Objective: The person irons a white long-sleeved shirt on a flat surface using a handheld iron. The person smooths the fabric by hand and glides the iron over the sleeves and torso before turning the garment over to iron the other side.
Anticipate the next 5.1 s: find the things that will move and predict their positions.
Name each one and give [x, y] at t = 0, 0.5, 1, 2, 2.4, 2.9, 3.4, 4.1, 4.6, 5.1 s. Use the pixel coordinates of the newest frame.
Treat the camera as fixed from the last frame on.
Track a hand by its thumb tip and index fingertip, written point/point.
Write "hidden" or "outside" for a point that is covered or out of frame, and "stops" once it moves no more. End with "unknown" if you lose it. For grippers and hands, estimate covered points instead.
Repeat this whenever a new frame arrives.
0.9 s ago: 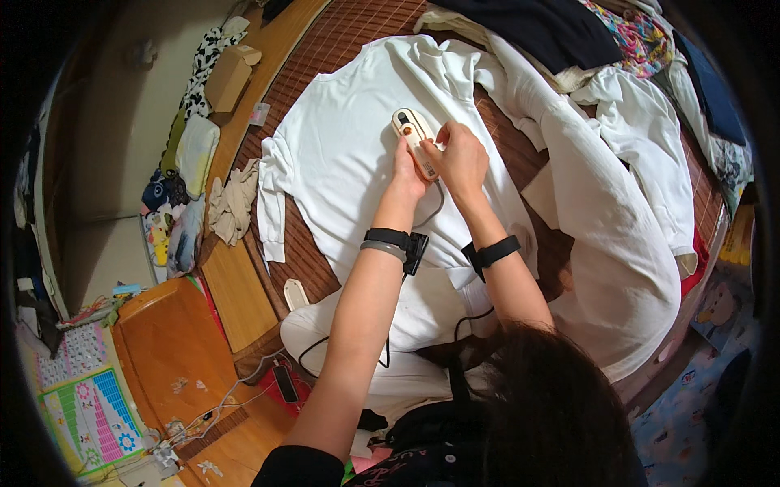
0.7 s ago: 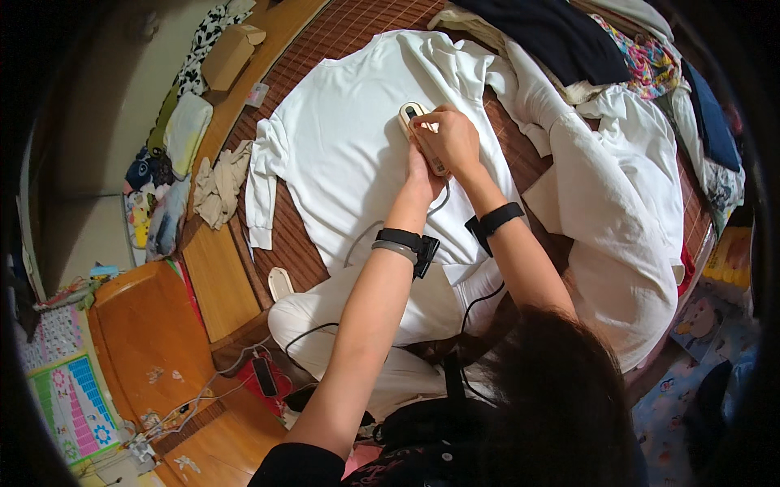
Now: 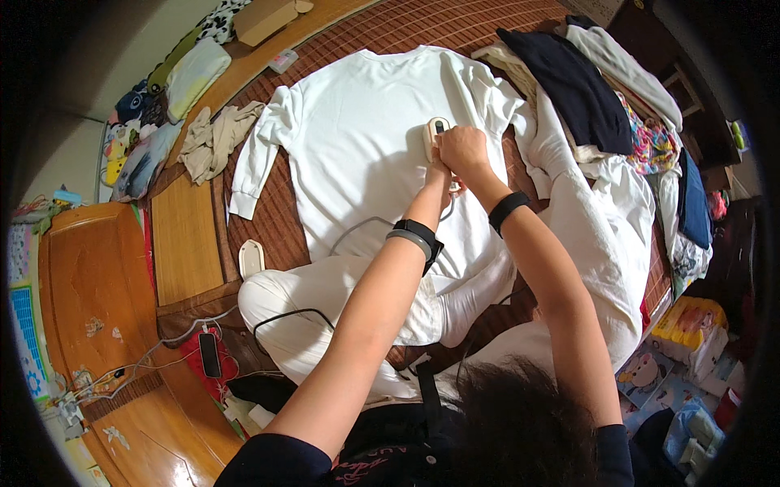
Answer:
left hand: [429, 134]/[456, 153] [436, 130]/[458, 154] [437, 135]/[466, 152] [433, 138]/[460, 155] [437, 144]/[461, 160] [438, 145]/[463, 159] [440, 143]/[465, 160] [423, 140]/[452, 163] [355, 138]/[353, 149] [333, 145]/[332, 151]
right hand: [439, 137]/[448, 144] [437, 131]/[454, 139] [445, 134]/[460, 142] [449, 74]/[451, 74] [424, 89]/[432, 88] [416, 68]/[426, 69] [414, 68]/[420, 67] [435, 132]/[451, 164] [449, 128]/[445, 161] [458, 125]/[449, 158]

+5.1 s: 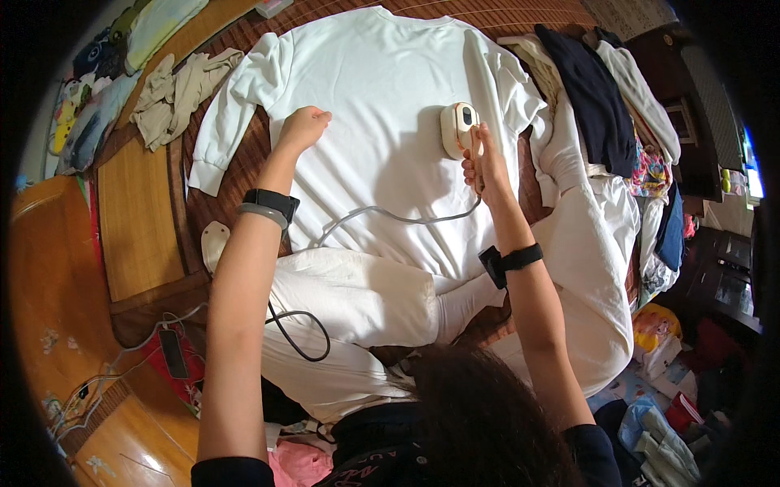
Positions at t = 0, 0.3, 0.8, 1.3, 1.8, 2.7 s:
cream handheld iron: [463, 136] [476, 137] [454, 80] [473, 137] [469, 104] [465, 92]
left hand: [328, 112]/[324, 117] [318, 95]/[314, 84] [294, 109]/[290, 84] stops
right hand: [485, 121]/[466, 152] [496, 121]/[477, 152] [464, 61]/[456, 91] [491, 128]/[475, 159] [485, 88]/[473, 118] [480, 70]/[469, 102]

